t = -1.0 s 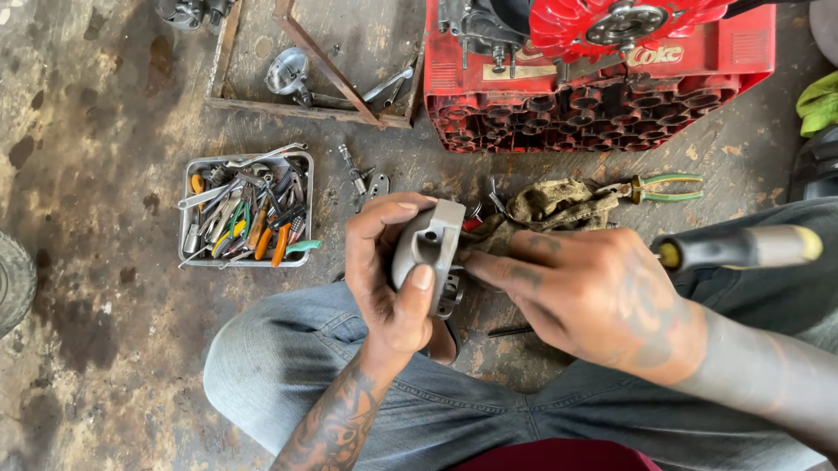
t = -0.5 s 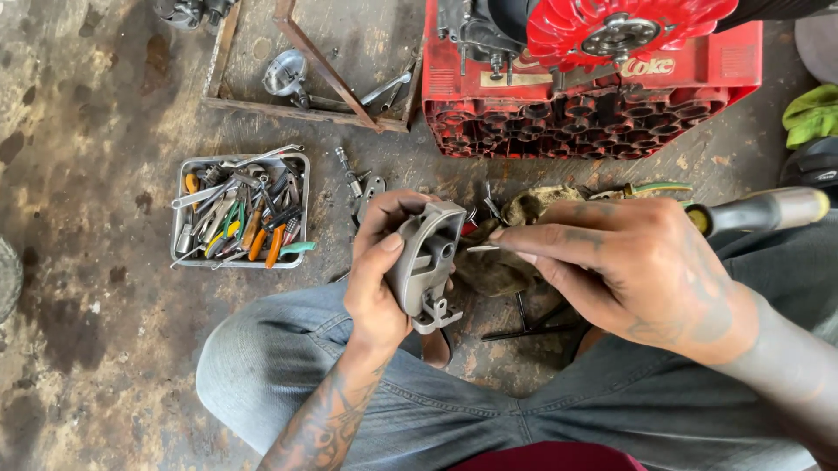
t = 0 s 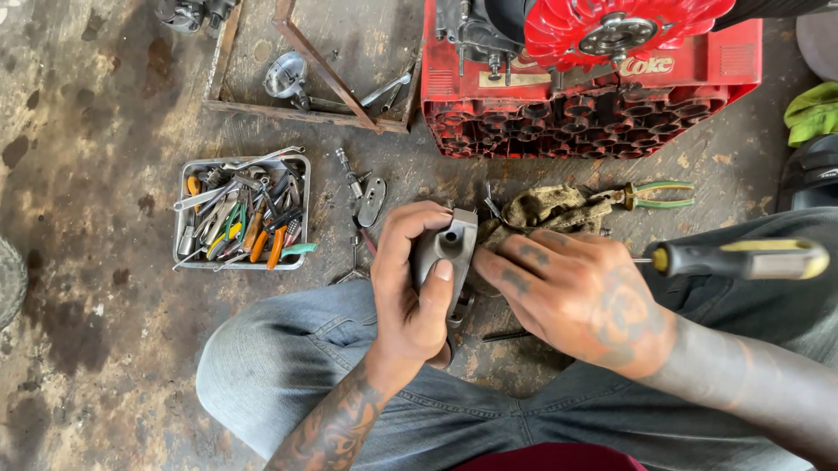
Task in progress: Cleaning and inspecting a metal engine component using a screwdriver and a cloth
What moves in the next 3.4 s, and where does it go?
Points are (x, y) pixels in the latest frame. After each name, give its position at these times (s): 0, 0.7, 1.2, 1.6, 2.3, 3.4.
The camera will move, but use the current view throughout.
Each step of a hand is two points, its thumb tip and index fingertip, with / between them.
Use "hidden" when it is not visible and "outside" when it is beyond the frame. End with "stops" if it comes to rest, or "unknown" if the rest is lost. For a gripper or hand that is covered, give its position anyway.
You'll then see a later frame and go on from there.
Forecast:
grey metal engine cover: (445, 259) (433, 266) (456, 279) (457, 283) (453, 277) (473, 250)
black and yellow screwdriver: (687, 259) (708, 235) (728, 226) (724, 224) (707, 230) (719, 321)
left hand: (452, 267)/(447, 220) (399, 258)/(426, 206) (429, 262)/(456, 216) (436, 262)/(463, 220) (428, 262)/(451, 204) (474, 287)/(456, 207)
right hand: (503, 273)/(480, 246) (533, 253)/(516, 232) (532, 255)/(510, 233) (532, 267)/(506, 243) (536, 264)/(510, 247) (535, 302)/(512, 259)

